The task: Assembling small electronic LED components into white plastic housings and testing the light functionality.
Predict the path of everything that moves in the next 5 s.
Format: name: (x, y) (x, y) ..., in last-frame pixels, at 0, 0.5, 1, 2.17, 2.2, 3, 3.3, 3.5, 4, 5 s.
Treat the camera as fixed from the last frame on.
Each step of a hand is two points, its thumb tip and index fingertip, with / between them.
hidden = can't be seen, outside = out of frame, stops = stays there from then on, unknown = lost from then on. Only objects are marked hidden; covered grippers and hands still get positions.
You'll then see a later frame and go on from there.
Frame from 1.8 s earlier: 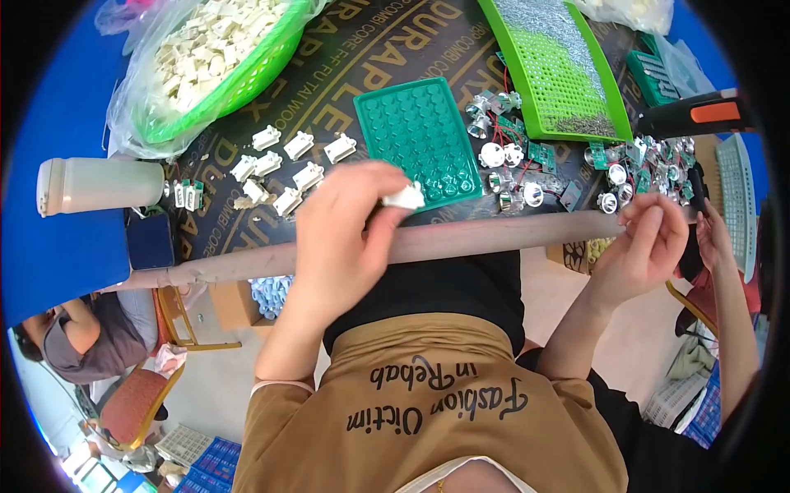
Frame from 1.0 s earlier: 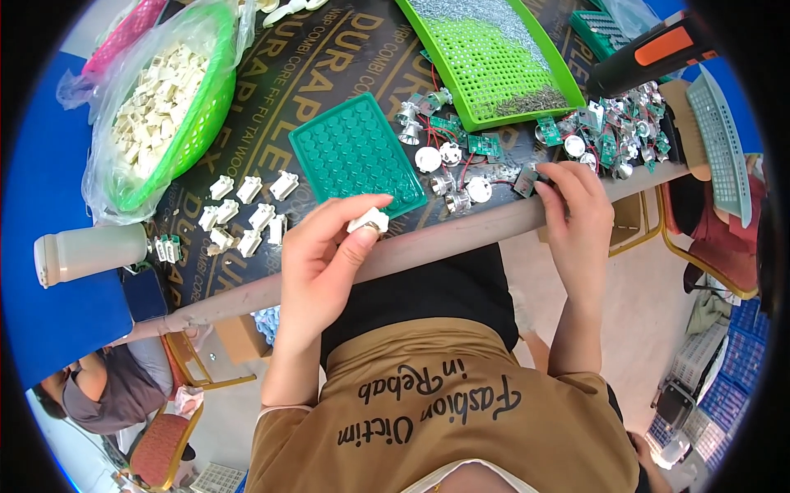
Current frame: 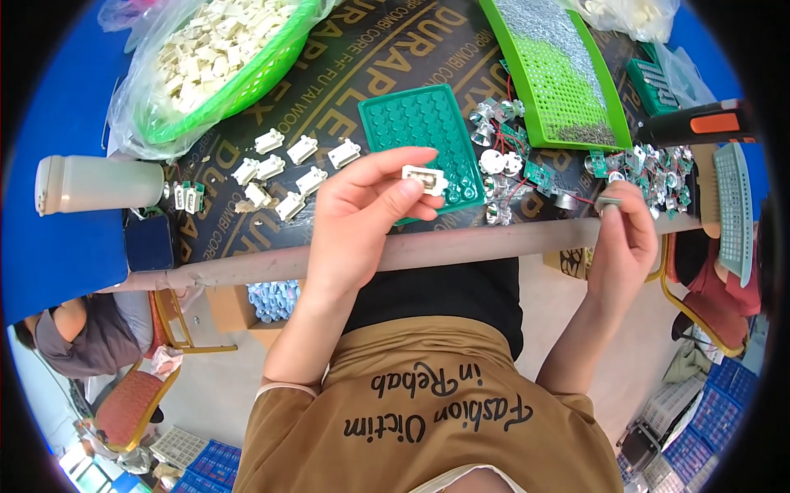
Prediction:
white plastic housing: (425, 180) (448, 198) (432, 199) (433, 212) (434, 212) (438, 211) (451, 190) (453, 182) (443, 159) (437, 175)
green circuit board with LED: (607, 202) (473, 209) (485, 207) (446, 217) (447, 217) (456, 216) (461, 203) (462, 194) (449, 172) (441, 191)
black and orange electric screwdriver: (697, 123) (697, 123) (697, 123) (697, 123) (697, 123) (697, 123) (697, 123) (697, 123) (697, 123) (727, 140)
left hand: (419, 185)/(427, 155) (443, 219)/(440, 175) (431, 216)/(425, 177) (435, 229)/(409, 124) (435, 229)/(409, 125) (448, 232)/(334, 93) (465, 232)/(466, 177) (462, 210)/(464, 169) (458, 184)/(465, 158) (447, 195)/(457, 171)
right hand: (602, 208)/(607, 196) (487, 205)/(483, 187) (501, 198)/(499, 184) (472, 211)/(472, 199) (473, 211)/(473, 200) (470, 215)/(472, 198) (468, 206)/(481, 185) (478, 207)/(494, 185) (475, 196)/(482, 181) (711, 135)/(721, 119)

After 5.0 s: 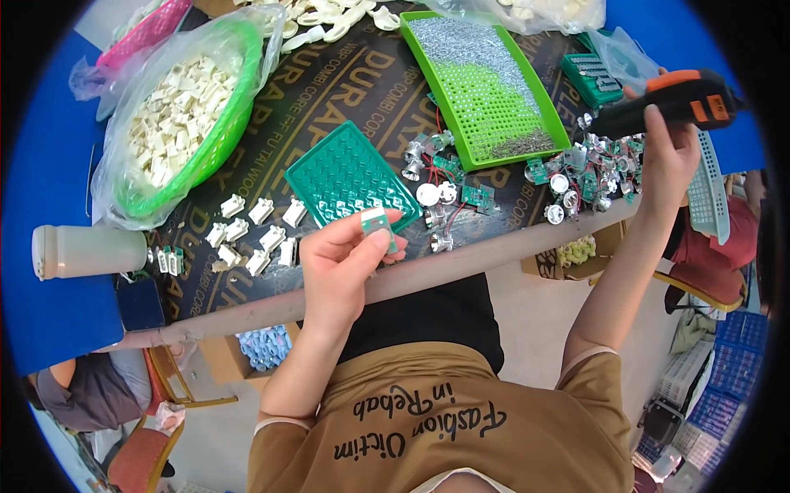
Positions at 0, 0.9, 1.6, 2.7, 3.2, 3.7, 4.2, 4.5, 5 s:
white plastic housing: (373, 218) (424, 231) hidden (429, 226) (429, 238) (429, 238) (429, 240) (433, 244) (439, 248)
green circuit board with LED: (379, 232) (427, 246) hidden (437, 233) (440, 238) (440, 238) (441, 239) (444, 241) (451, 246)
black and orange electric screwdriver: (667, 105) (551, 32) (542, 38) (642, 187) (589, 313) (582, 312) (578, 310) (572, 307) (600, 299)
left hand: (384, 235)/(391, 211) (429, 248)/(440, 234) unknown
right hand: (648, 107)/(657, 86) (508, 11)/(516, 3) (503, 16)/(509, 15) (749, 281)/(685, 120) (624, 470)/(642, 373) (609, 474)/(621, 389) (584, 475)/(602, 392) (593, 449)/(613, 355) (615, 473)/(637, 359)

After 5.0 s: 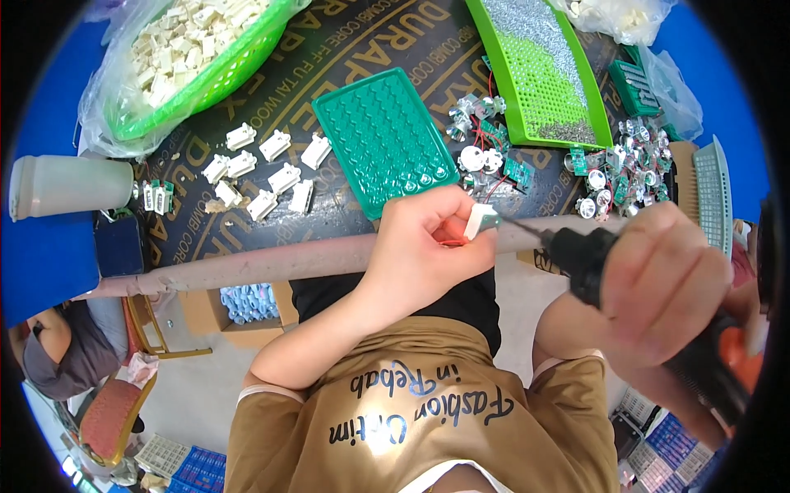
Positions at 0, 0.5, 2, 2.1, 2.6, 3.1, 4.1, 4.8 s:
white plastic housing: (475, 221) (450, 185) (452, 182) (449, 183) (450, 187) (447, 189) (442, 192) (410, 209)
green circuit board with LED: (489, 221) (464, 196) (459, 187) (459, 186) (463, 190) (462, 191) (455, 195) (411, 229)
black and orange electric screwdriver: (654, 308) (637, 45) (650, 59) (660, 89) (629, 275) (602, 260) (585, 261) (632, 133)
left hand: (483, 238)/(484, 231) (469, 198)/(473, 174) (447, 184)/(460, 164) (456, 184)/(468, 163) (459, 191)/(469, 170) (458, 192)/(471, 172) (459, 195)/(472, 175) (424, 234)/(416, 176)
right hand: (643, 477)/(714, 370) (685, 74)/(661, 36) (709, 76)/(642, 13) (750, 176)/(685, 51) (645, 457)/(721, 335) (641, 455)/(715, 319) (636, 435)/(670, 286) (676, 339)/(702, 304)

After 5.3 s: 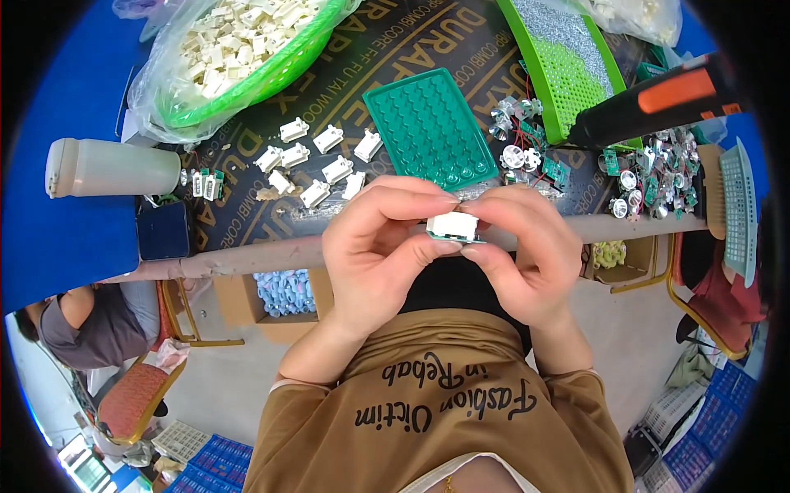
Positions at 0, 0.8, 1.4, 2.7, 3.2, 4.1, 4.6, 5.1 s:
white plastic housing: (453, 226) (457, 227) (449, 224) (447, 226) (175, 201) (197, 182) stops
green circuit board with LED: (457, 239) (461, 242) (450, 238) (444, 242) (189, 205) (197, 186) stops
white plastic housing: (354, 185) (354, 185) (354, 185) (354, 185) (354, 185) (354, 185) (351, 185) (404, 197)
green circuit board with LED: hidden hidden hidden hidden hidden (572, 181) (569, 180) (589, 202)
left hand: (450, 242)/(443, 207) (452, 247)/(447, 210) (453, 244)/(445, 205) (449, 241)/(443, 207) (183, 206)/(169, 184) (347, 196)/(330, 170) (351, 200)/(338, 181) (392, 211)/(407, 166)
right hand: (463, 244)/(473, 209) (463, 252)/(477, 211) (461, 254)/(472, 206) (465, 247)/(473, 208) (501, 231)/(502, 198) (560, 225)/(564, 218) (594, 191)/(596, 180) (586, 215)/(603, 186)

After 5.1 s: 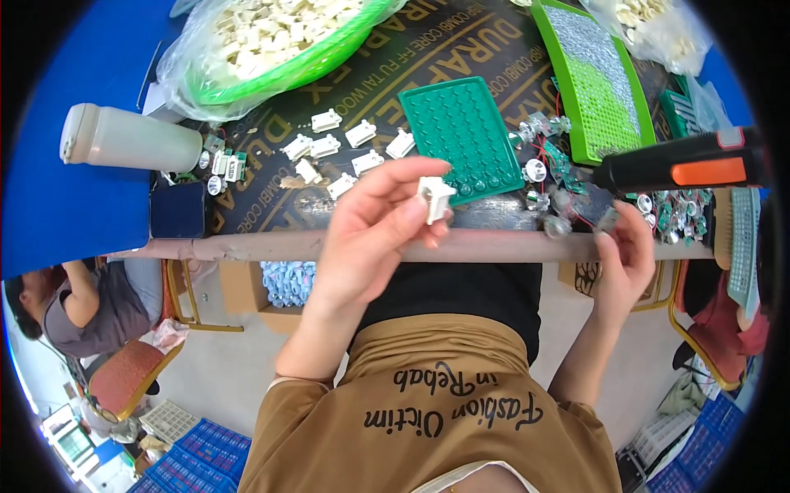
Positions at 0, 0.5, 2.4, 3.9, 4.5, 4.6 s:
white plastic housing: (433, 198) (455, 189) (468, 189) (464, 176) stops
green circuit board with LED: (604, 219) (536, 183) (484, 206) (473, 193) (466, 198) (468, 200)
left hand: (421, 211)/(437, 168) (432, 183)/(454, 159) (458, 205)/(465, 157) (468, 205)/(467, 146) (466, 199)/(462, 146) (467, 202)/(456, 140)
right hand: (599, 231)/(618, 205) (545, 200)/(553, 161) (494, 225)/(504, 196) (479, 221)/(492, 190) (467, 228)/(484, 191) (469, 232)/(487, 192)

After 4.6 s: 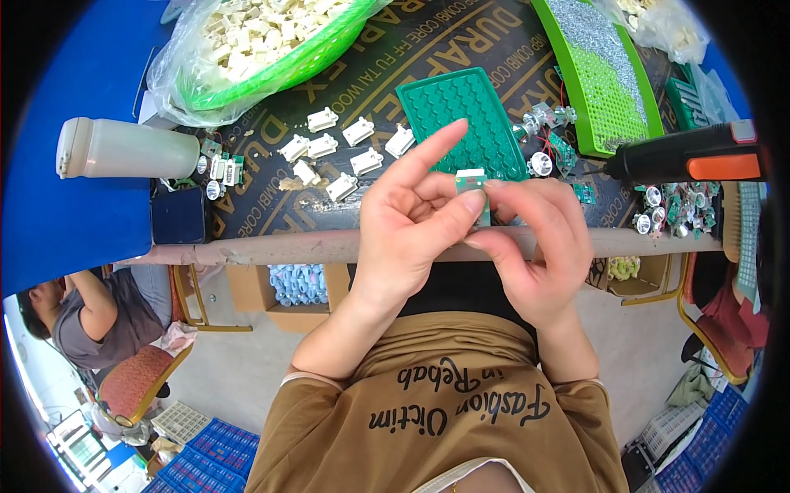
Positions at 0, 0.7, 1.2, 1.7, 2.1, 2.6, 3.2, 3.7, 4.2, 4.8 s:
black and orange electric screwdriver: (689, 155) (698, 154) (726, 188) (696, 69) (685, 63) (687, 66) (679, 55) (686, 66) (702, 252) (659, 269)
white plastic housing: (470, 176) (516, 189) (512, 179) (512, 188) (510, 188) (511, 184) (508, 185) (512, 189) (516, 194) (517, 200)
green circuit board with LED: (475, 197) (520, 204) (516, 194) (515, 199) (513, 199) (515, 195) (512, 196) (515, 200) (525, 198) (531, 199)
left hand: (474, 200)/(461, 133) (523, 207)/(528, 177) (518, 196)/(524, 164) (518, 203)/(523, 178) (518, 204)/(523, 178) (519, 198)/(522, 174) (517, 198)/(519, 174) (521, 202)/(525, 179) (528, 207)/(532, 183) (535, 210)/(536, 192)
right hand: (477, 231)/(495, 189) (710, 190)/(728, 125) (735, 199)/(733, 134) unknown

